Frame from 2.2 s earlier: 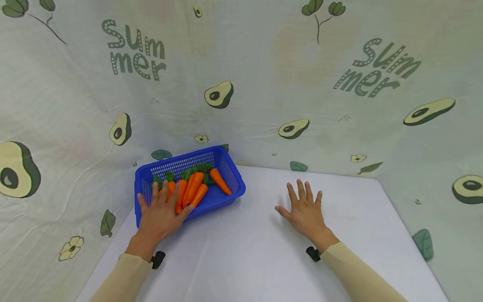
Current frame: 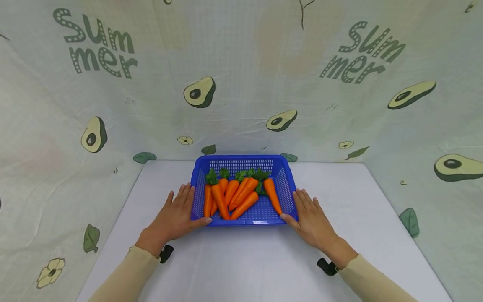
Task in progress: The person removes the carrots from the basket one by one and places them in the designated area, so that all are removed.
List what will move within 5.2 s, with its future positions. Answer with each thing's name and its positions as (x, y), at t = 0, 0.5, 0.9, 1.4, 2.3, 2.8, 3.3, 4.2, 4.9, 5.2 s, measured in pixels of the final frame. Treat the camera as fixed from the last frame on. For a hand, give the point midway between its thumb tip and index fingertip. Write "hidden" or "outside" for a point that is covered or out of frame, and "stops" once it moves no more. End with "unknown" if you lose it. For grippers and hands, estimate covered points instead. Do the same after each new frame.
orange toy carrot: (220, 200) (218, 200) (218, 200) (218, 200) (215, 201) (233, 178) (278, 161) (309, 176) (305, 184) (304, 184)
right hand: (291, 206) (280, 191) (236, 182) (223, 189) (209, 195) (231, 168) (281, 150) (309, 168) (305, 177) (304, 177)

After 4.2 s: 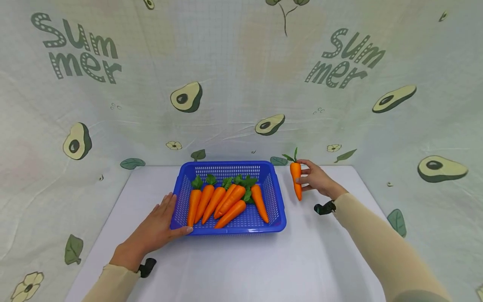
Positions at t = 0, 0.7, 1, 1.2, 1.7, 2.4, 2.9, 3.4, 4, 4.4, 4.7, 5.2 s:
orange toy carrot: (232, 199) (232, 199) (232, 199) (232, 199) (232, 199) (232, 199) (232, 199) (232, 199) (232, 199) (232, 199) (222, 198) (218, 199)
right hand: (298, 171) (294, 180) (294, 180) (294, 181) (296, 181) (301, 177) (291, 164) (254, 175) (242, 191) (241, 193) (229, 190) (227, 190)

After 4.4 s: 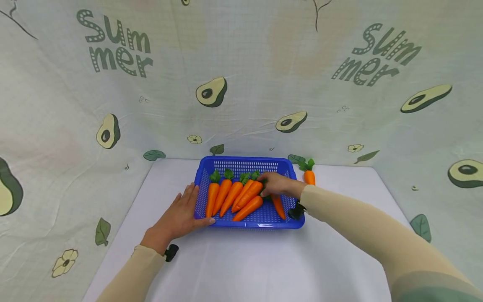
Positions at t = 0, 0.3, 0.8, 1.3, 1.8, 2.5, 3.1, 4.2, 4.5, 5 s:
orange toy carrot: (250, 195) (243, 192) (239, 193) (240, 190) (240, 187) (251, 176) (276, 169) (328, 174) (330, 182) (325, 186)
right hand: (260, 189) (248, 186) (245, 185) (236, 185) (234, 181) (253, 167) (280, 160) (332, 164) (334, 173) (328, 178)

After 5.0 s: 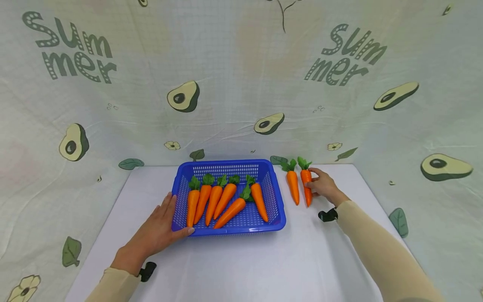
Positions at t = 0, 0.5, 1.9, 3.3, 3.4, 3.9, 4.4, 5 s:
right hand: (310, 178) (310, 180) (310, 174) (234, 184) (234, 186) (230, 190) (227, 187) (226, 181)

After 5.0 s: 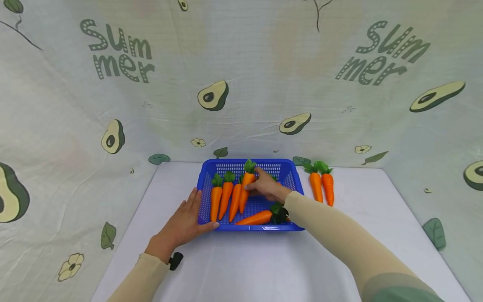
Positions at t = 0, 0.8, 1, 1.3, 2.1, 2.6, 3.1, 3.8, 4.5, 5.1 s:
orange toy carrot: (246, 190) (262, 179) (265, 179) (271, 179) (296, 174) (337, 174) (348, 183) (343, 190) stops
right hand: (249, 179) (262, 169) (266, 169) (271, 170) (299, 163) (338, 164) (351, 176) (347, 182) stops

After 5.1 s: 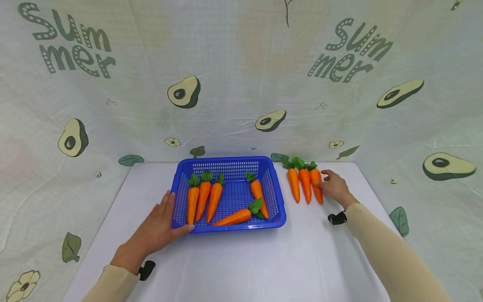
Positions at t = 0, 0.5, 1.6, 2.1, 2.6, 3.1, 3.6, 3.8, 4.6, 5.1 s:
orange toy carrot: (215, 200) (215, 200) (215, 200) (215, 200) (215, 200) (213, 199) (213, 195) (216, 191) (229, 179) (240, 178)
right hand: (324, 179) (321, 172) (241, 172) (222, 182) (219, 191) (214, 191) (211, 187) (213, 182) (229, 169) (241, 167)

